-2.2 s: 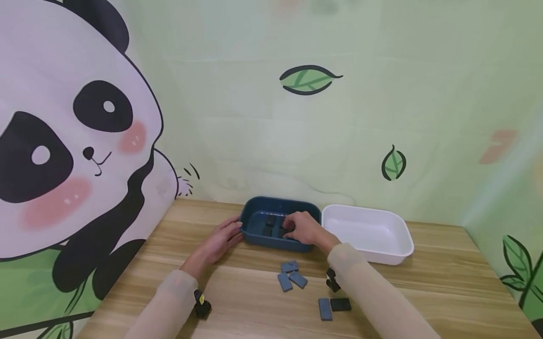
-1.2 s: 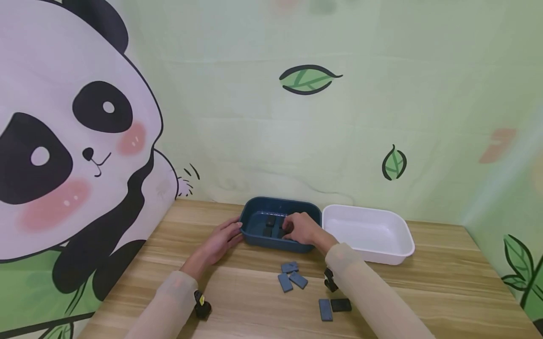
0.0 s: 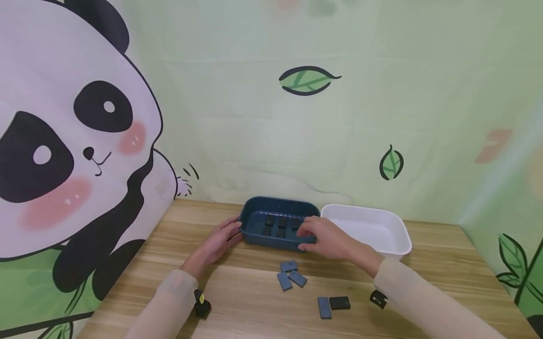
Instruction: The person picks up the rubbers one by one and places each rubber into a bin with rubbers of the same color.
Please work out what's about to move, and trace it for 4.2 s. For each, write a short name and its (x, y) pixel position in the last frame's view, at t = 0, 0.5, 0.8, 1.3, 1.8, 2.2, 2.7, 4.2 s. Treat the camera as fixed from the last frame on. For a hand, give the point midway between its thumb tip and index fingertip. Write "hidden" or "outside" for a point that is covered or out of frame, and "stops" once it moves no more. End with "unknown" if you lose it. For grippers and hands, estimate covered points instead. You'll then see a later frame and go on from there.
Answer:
black rubber: (339, 302) (339, 302) (339, 302) (339, 302) (331, 296) (327, 291) (328, 288) (296, 231)
right hand: (293, 237) (320, 267) (334, 284) (335, 295) (324, 288) (317, 284) (319, 278) (290, 227)

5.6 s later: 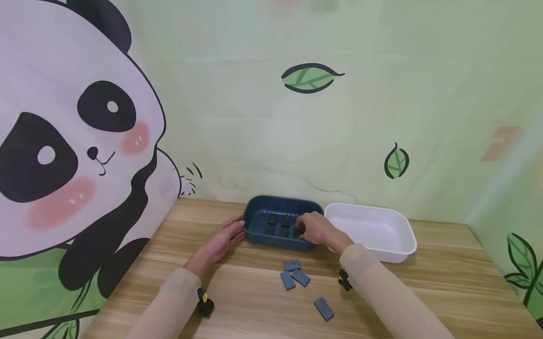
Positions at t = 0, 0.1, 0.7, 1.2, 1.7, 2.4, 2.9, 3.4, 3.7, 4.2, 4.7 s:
blue rubber: (292, 266) (292, 266) (292, 266) (292, 266) (292, 266) (279, 265) (280, 265) (280, 264) (280, 263) (287, 250) (329, 215)
right hand: (292, 229) (292, 229) (291, 224) (291, 243) (291, 260) (275, 258) (274, 257) (276, 257) (277, 257) (283, 245) (322, 213)

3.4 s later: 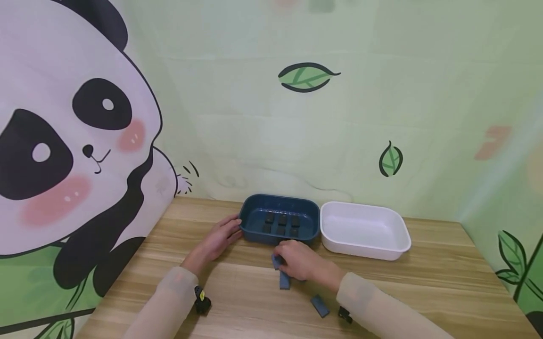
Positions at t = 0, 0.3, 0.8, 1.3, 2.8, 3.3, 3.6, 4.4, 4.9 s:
blue rubber: (277, 262) (277, 261) (283, 248) (325, 213) (334, 222) stops
right hand: (273, 255) (273, 255) (279, 243) (318, 211) (327, 217) (327, 217) (327, 217) (317, 218) (284, 263)

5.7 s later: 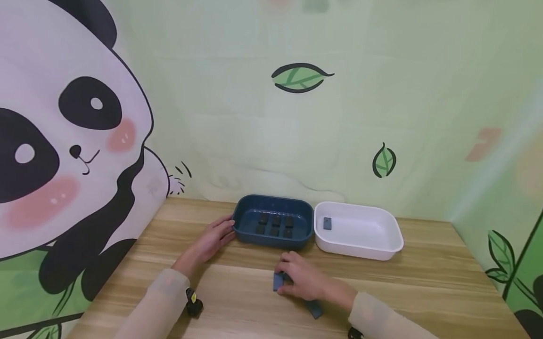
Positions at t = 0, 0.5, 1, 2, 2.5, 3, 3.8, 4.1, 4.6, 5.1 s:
blue rubber: (278, 282) (278, 281) (294, 251) (351, 221) (348, 225) stops
right hand: (272, 273) (273, 274) (287, 246) (340, 217) (339, 221) (338, 221) (333, 217) (319, 221) (292, 250) (285, 267)

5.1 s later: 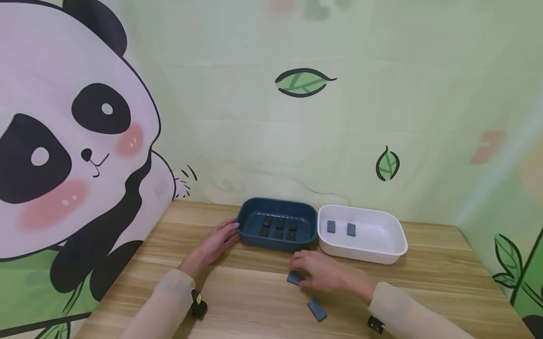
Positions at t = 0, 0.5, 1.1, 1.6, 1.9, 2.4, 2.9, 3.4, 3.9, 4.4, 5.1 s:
blue rubber: (294, 279) (295, 280) (295, 281) (308, 251) (324, 233) (335, 229) (332, 237) stops
right hand: (289, 269) (291, 272) (292, 273) (304, 246) (318, 230) (329, 225) (326, 231) (325, 233) (326, 230) (322, 230) (307, 288)

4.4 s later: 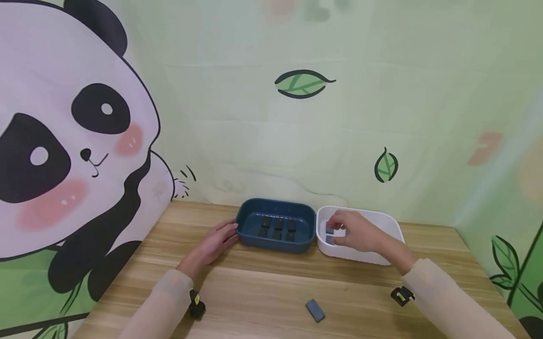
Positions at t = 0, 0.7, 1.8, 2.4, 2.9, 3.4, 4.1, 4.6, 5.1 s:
blue rubber: (315, 311) (315, 311) (315, 310) (314, 310) (315, 293) (339, 241) (350, 240) stops
right hand: (321, 230) (306, 288) (305, 301) (307, 300) (307, 283) (330, 238) (341, 235) stops

